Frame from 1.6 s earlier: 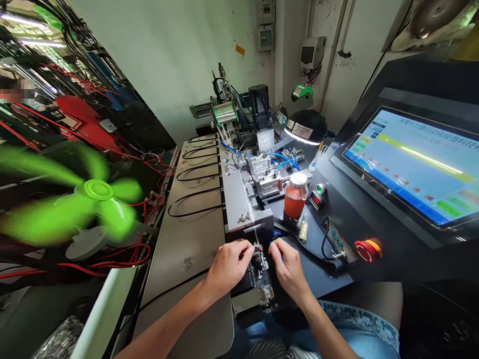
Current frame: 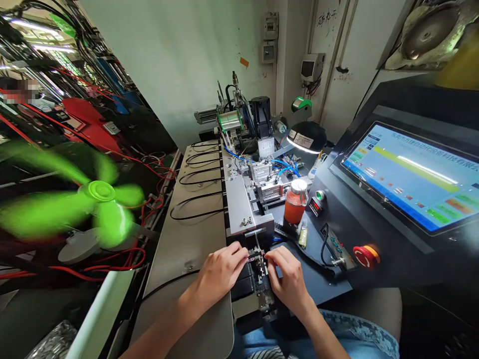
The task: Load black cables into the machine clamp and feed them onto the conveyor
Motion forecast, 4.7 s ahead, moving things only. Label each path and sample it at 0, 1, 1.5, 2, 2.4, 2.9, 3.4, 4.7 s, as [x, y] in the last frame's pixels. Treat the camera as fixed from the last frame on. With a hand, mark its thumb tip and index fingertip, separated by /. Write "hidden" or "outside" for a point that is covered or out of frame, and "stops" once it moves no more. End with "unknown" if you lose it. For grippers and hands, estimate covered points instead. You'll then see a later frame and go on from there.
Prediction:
black cable: [165, 283] [194, 246] [194, 246] [142, 260] [160, 272] [166, 276] [160, 280] [151, 272]

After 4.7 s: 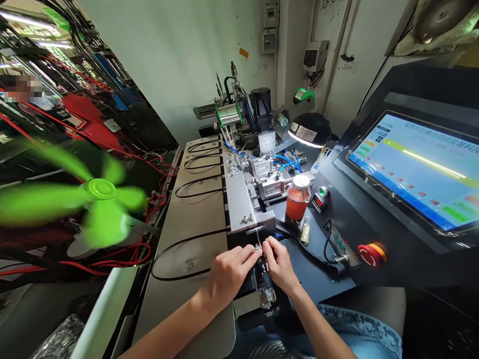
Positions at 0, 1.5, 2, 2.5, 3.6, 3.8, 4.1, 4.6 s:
black cable: [152, 270] [149, 268] [165, 235] stops
black cable: hidden hidden hidden hidden [164, 293] [166, 313] [168, 308] [169, 298]
left hand: [252, 255]/[261, 251] [221, 252]/[223, 252] [144, 273]/[138, 271] [133, 274]/[127, 278] [264, 272]/[263, 281] [265, 263]/[264, 273] [256, 252]/[256, 264] [253, 248]/[255, 260]

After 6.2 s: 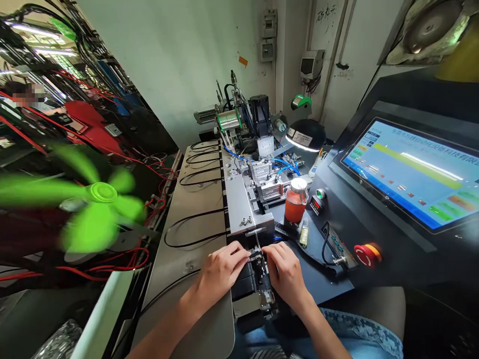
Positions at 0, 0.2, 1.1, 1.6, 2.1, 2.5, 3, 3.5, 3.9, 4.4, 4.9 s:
black cable: [166, 287] [165, 288] [153, 287] [154, 269] [161, 273] [168, 278] [169, 281] [162, 279] [161, 277] [161, 277] [154, 271]
left hand: [246, 257]/[251, 258] [246, 257]/[250, 259] [218, 251]/[216, 259] unknown
right hand: [270, 255]/[261, 254] [273, 259]/[266, 260] [290, 265]/[279, 260] [296, 264]/[285, 260] [293, 266]/[282, 262] [273, 267]/[271, 272] [270, 266]/[268, 273] [275, 258]/[273, 269] [274, 257]/[273, 268] [263, 246]/[269, 258] [263, 245]/[267, 259]

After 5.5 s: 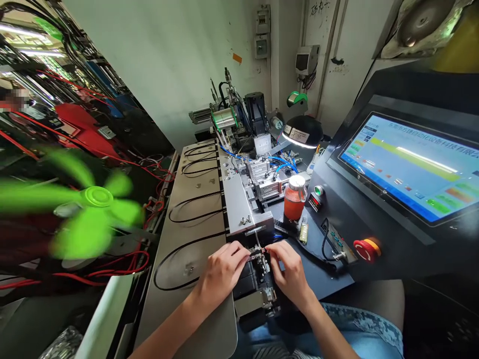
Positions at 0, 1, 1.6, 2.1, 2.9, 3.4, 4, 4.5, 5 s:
black cable: [154, 278] [162, 242] stops
left hand: [246, 255]/[249, 258] [177, 245]/[183, 247] [134, 291]/[127, 290] [130, 273]/[128, 276] [258, 268]/[257, 277] [264, 263]/[266, 273] [250, 250]/[250, 264] [252, 248]/[252, 260] [251, 258]/[260, 252]

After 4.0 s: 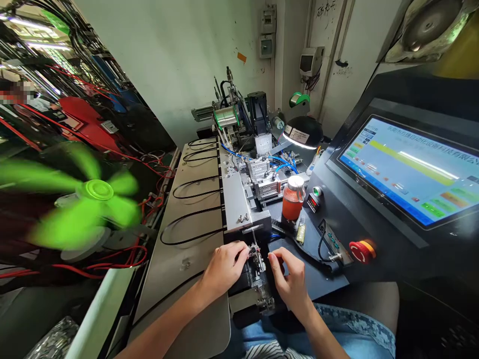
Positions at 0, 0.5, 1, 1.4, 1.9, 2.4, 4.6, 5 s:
black cable: [163, 298] [161, 301] [164, 290] [162, 289] [163, 284] [162, 284] [133, 253] [157, 271]
left hand: [247, 248]/[247, 261] [249, 247]/[249, 258] [247, 255]/[257, 250] [244, 253]/[249, 251] [242, 253]/[245, 255] [243, 253]/[245, 255] [212, 252]/[215, 249] [258, 259]/[263, 264]
right hand: [272, 256]/[270, 267] [261, 243]/[263, 256] [260, 243]/[263, 256] [267, 246]/[261, 250] [268, 257]/[260, 258] [268, 254]/[259, 253] [281, 261]/[272, 260] [268, 261]/[263, 264]

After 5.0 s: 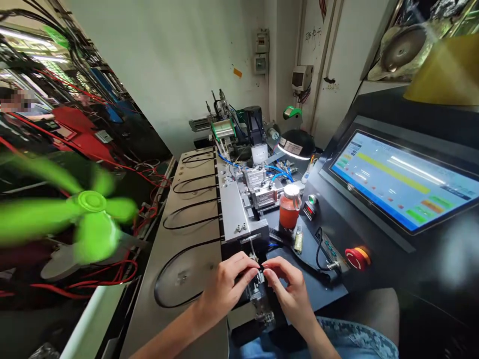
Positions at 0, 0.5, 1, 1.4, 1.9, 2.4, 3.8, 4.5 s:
black cable: [155, 287] [137, 287] [155, 293] [154, 291] [154, 291] [147, 289] [150, 283] [164, 249]
left hand: [258, 270]/[262, 275] [257, 292]/[255, 294] [250, 264]/[251, 276] [247, 260]/[250, 272] [248, 259]/[249, 271] [245, 265]/[257, 262] [243, 268]/[241, 271] [145, 288]/[140, 285]
right hand: [268, 272]/[262, 275] [264, 287]/[269, 300] [269, 267]/[266, 277] [274, 264]/[271, 275] [262, 253]/[266, 267] [259, 253]/[262, 267] [277, 272]/[272, 264] unknown

